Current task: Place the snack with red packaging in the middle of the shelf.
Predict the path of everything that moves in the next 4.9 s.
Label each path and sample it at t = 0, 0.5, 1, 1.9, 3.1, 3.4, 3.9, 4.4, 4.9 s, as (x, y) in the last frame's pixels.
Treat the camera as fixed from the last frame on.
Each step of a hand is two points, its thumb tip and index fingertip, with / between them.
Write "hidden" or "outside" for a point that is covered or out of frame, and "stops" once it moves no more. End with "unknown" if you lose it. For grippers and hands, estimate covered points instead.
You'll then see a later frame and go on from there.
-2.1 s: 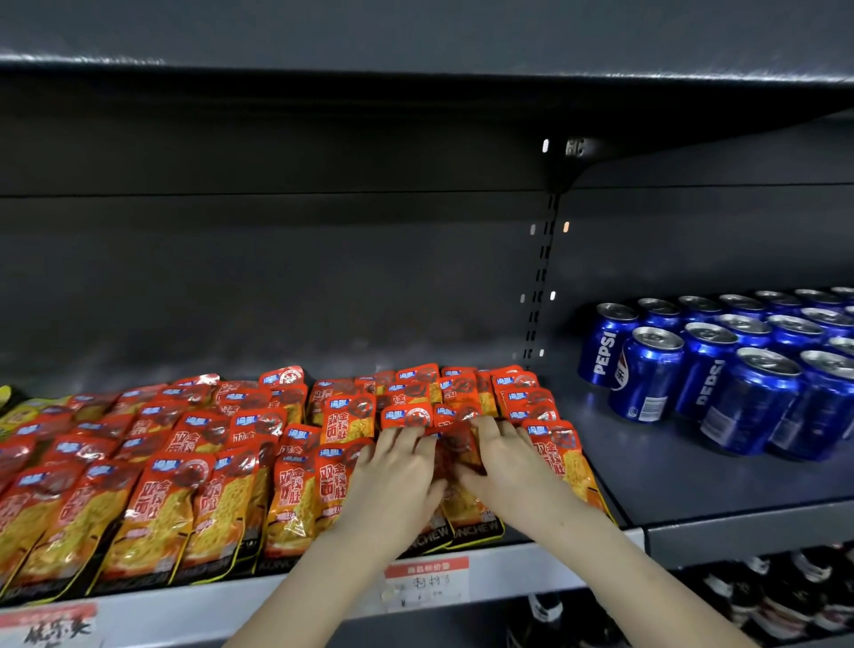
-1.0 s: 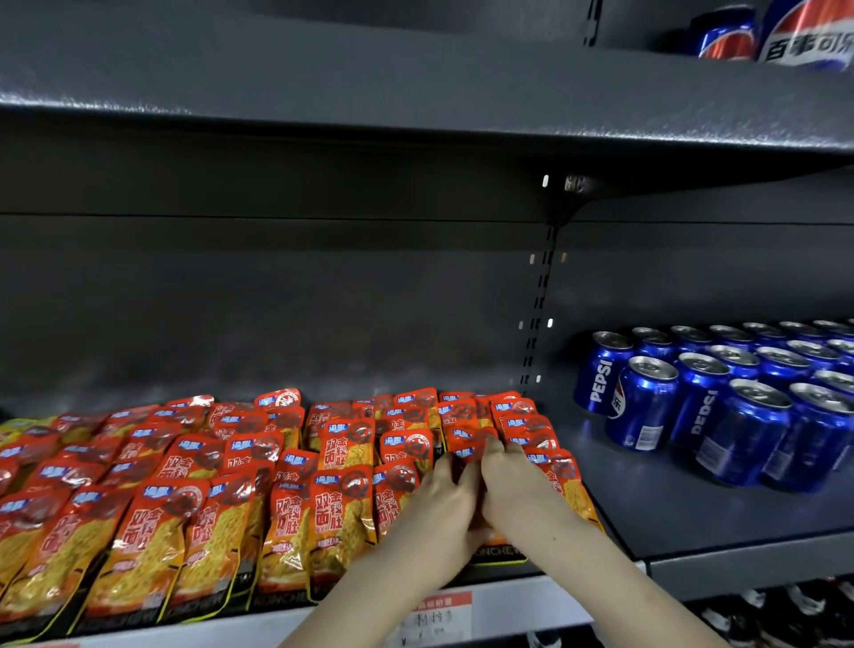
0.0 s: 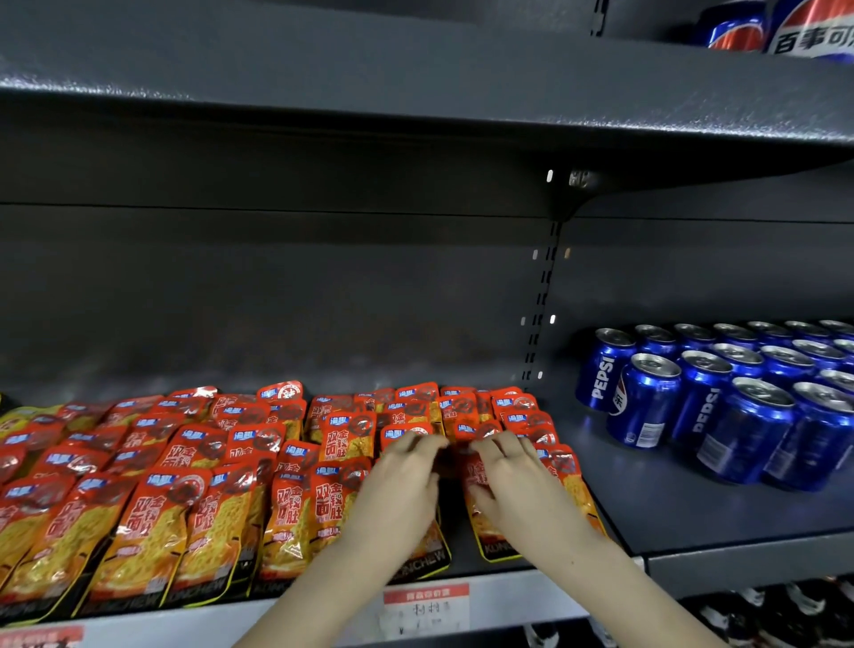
red snack packet: (336, 510) (341, 529) (343, 526) (344, 526) (343, 523) (340, 526) (352, 516) (356, 517) (353, 510)
red snack packet: (286, 526) (286, 526) (286, 526) (286, 526) hidden hidden (296, 533) (303, 530) (318, 526)
left hand: (436, 460)/(453, 417) (401, 540)/(387, 447) (411, 542)/(402, 453) (410, 536)/(412, 457) (341, 477)/(354, 427) (310, 502)/(323, 460) (339, 544)/(338, 459) (294, 496)/(302, 476) (328, 494)/(315, 428)
right hand: (469, 475)/(463, 433) (408, 468)/(410, 431) (409, 471)/(414, 432) (425, 466)/(427, 437) (410, 471)/(408, 437) (367, 471)/(375, 449) (359, 469)/(373, 426) (363, 475)/(382, 431) (362, 470)/(380, 413)

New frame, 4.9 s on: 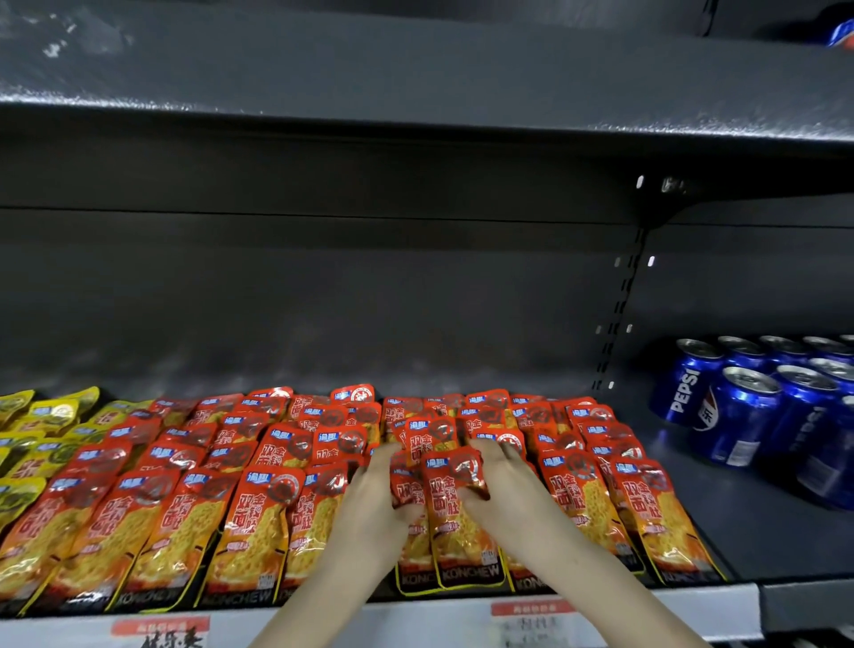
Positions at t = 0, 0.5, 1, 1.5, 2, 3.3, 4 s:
red snack packet: (414, 532) (416, 515) (414, 508) (405, 521) (396, 533) stops
left hand: (419, 500)/(403, 433) (409, 468)/(408, 426) (416, 466)/(420, 432) unknown
right hand: (454, 477)/(466, 420) (452, 490)/(459, 432) (443, 491)/(458, 440) (456, 482)/(467, 437) (455, 477)/(465, 429) (451, 461)/(455, 433) (450, 442)/(449, 420)

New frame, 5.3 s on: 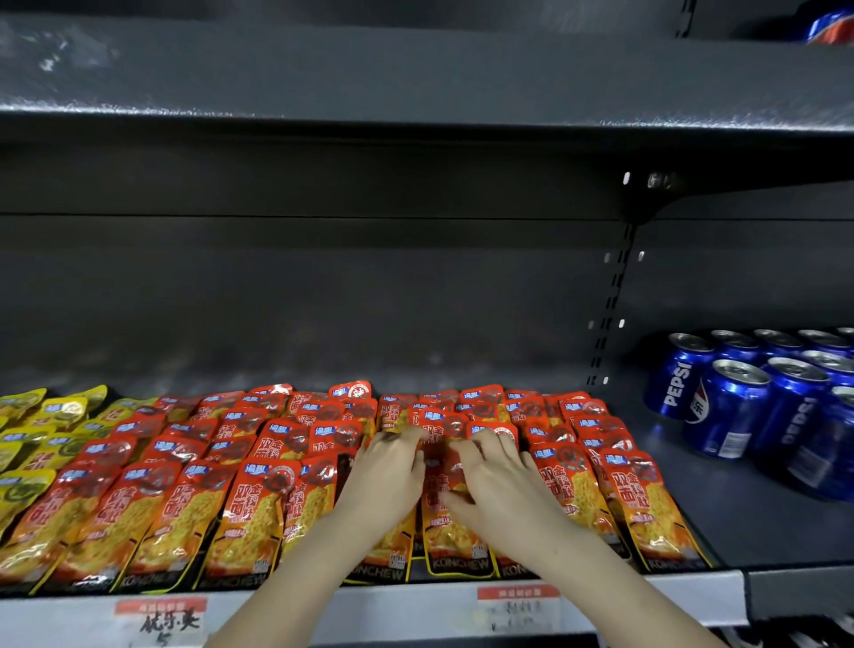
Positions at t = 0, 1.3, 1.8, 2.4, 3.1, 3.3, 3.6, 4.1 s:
left hand: (418, 446)/(427, 421) (395, 455)/(409, 424) (258, 515)/(280, 480) (184, 534)/(216, 496) (203, 483)/(233, 450) (159, 484)/(188, 453) (25, 514)/(65, 492) outside
right hand: (437, 482)/(448, 429) (468, 450)/(464, 432) (395, 488)/(392, 470) (268, 516)/(278, 469) (277, 476)/(296, 446) (248, 468)/(259, 447) (146, 476)/(159, 458) outside

